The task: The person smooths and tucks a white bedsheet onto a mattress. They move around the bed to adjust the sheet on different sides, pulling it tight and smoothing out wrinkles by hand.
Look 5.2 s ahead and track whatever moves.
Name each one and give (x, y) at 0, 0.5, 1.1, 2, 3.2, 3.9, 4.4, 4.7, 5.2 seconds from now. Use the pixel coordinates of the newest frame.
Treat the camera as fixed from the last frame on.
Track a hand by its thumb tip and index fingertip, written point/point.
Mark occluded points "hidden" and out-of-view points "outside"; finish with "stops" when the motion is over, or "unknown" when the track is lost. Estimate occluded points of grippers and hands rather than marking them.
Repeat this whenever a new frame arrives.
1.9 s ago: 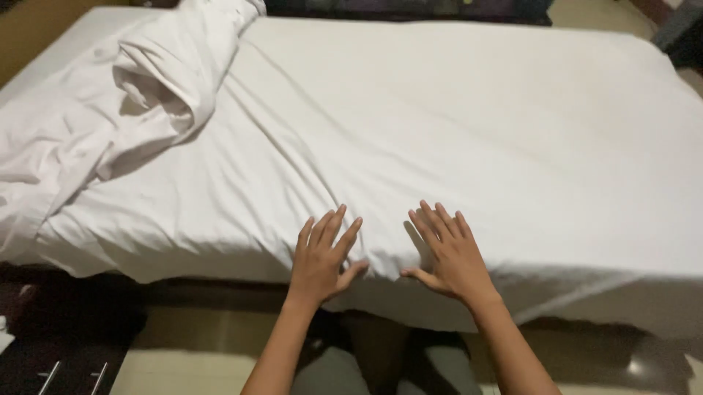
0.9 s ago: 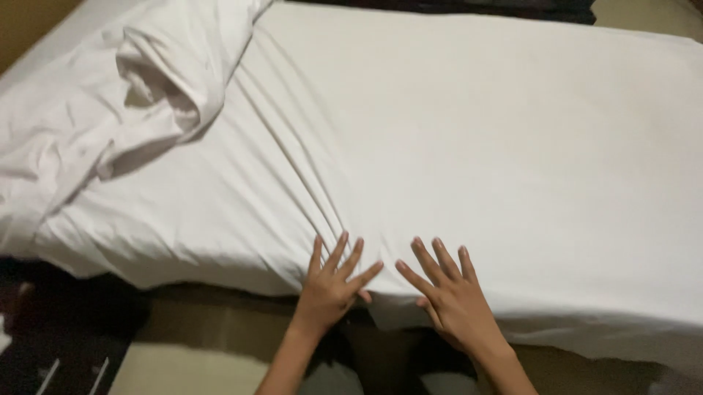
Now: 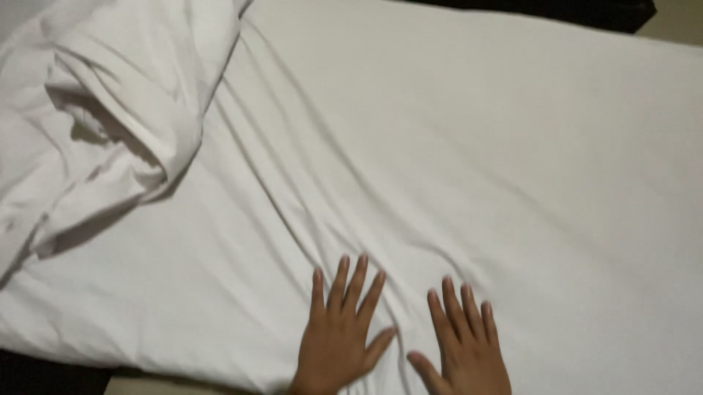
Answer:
white bedsheet: (412, 203) (418, 183) (418, 248) (421, 297) (375, 282) (357, 271) (340, 269) (344, 279) (324, 286)
left hand: (396, 328)/(379, 271) (396, 316)/(380, 263) outside/(347, 336) outside outside/(275, 378) (217, 378)/(206, 343) (206, 373)/(212, 352) outside/(193, 374) outside/(116, 353)
right hand: (411, 350)/(437, 292) (397, 352)/(430, 289) outside/(410, 332) outside outside/(298, 356) outside/(255, 340) outside/(246, 352) outside/(249, 373) outside/(191, 355)

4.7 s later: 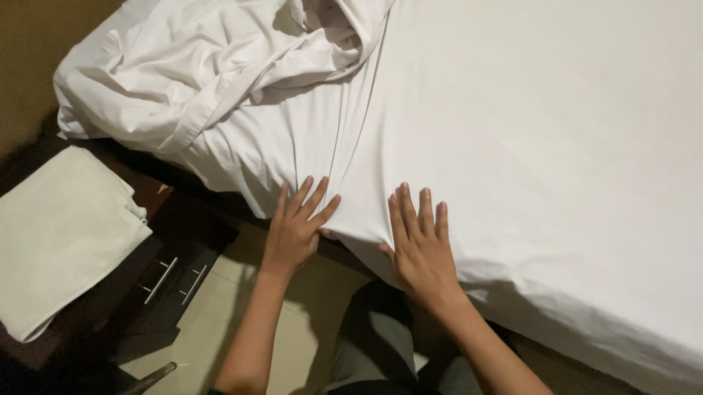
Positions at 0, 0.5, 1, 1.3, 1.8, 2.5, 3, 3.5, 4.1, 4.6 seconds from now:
white bedsheet: (505, 126) (491, 124) (483, 118) (478, 123) (474, 124) (473, 118) (466, 112) (463, 114) (466, 118) (481, 111)
left hand: (325, 224)/(341, 196) (312, 213)/(300, 152) (298, 203)/(315, 159) (296, 203)/(312, 160) (289, 198)/(310, 162) (293, 198)/(312, 166) (280, 172)/(272, 118) (261, 157)/(278, 129) (251, 175)/(260, 143) (381, 134)/(376, 95)
right hand: (379, 244)/(396, 196) (334, 238)/(360, 164) (330, 206)/(341, 163) (328, 208)/(340, 165) (327, 213)/(335, 168) (325, 212)/(334, 169) (298, 200)/(318, 132) (304, 178)/(313, 131) (284, 197)/(291, 152) (402, 154)/(421, 116)

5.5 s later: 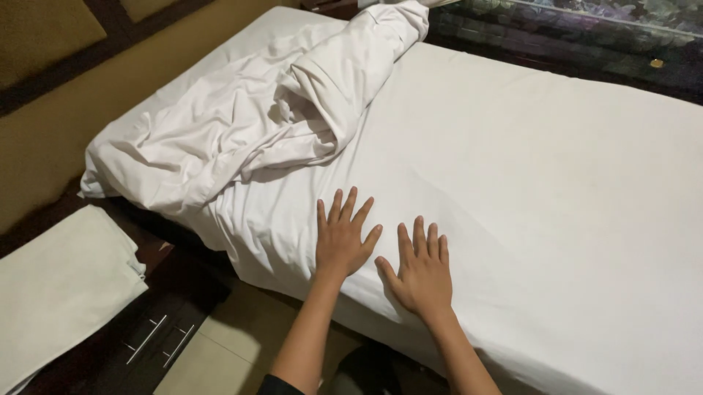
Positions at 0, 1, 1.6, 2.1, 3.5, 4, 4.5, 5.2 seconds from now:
white bedsheet: (456, 203) (461, 203) (443, 204) (450, 199) (469, 216) (469, 221) (466, 206) (463, 212)
left hand: (380, 227)/(370, 197) (383, 223)/(372, 194) (372, 227)/(361, 198) (376, 234)/(362, 201) (365, 308)/(387, 267) (413, 337)/(419, 281) (411, 326)/(432, 296) (424, 268)/(421, 232)
right hand: (378, 257)/(404, 223) (380, 258)/(405, 223) (370, 263)/(395, 228) (370, 269)/(397, 230) (434, 343)/(431, 291) (445, 368)/(471, 293) (472, 353)/(461, 297) (462, 314)/(478, 275)

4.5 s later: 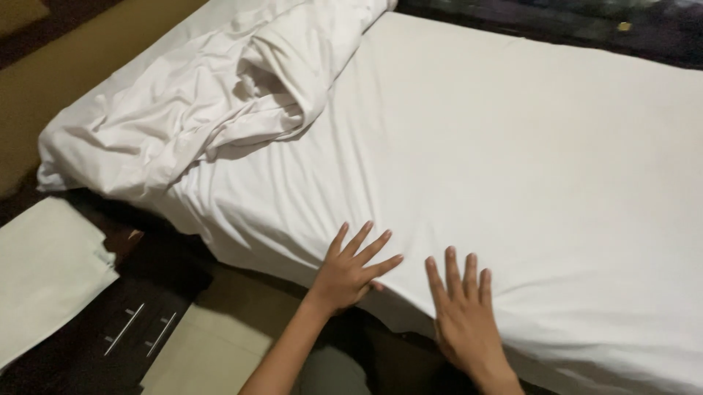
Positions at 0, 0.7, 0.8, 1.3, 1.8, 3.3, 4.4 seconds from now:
white bedsheet: (434, 165) (432, 172) (430, 173) (432, 162) (431, 158) (418, 150) (398, 145)
left hand: (386, 287)/(404, 256) (396, 229)/(393, 194) (394, 231)/(383, 196) (396, 233)/(384, 197) (392, 234)/(381, 199) (356, 164)/(339, 137) (339, 178)/(323, 147)
right hand: (444, 307)/(432, 253) (434, 271)/(449, 234) (431, 273)/(445, 236) (435, 271)/(446, 236) (418, 251)/(432, 214) (403, 188)/(398, 165) (374, 197)/(384, 163)

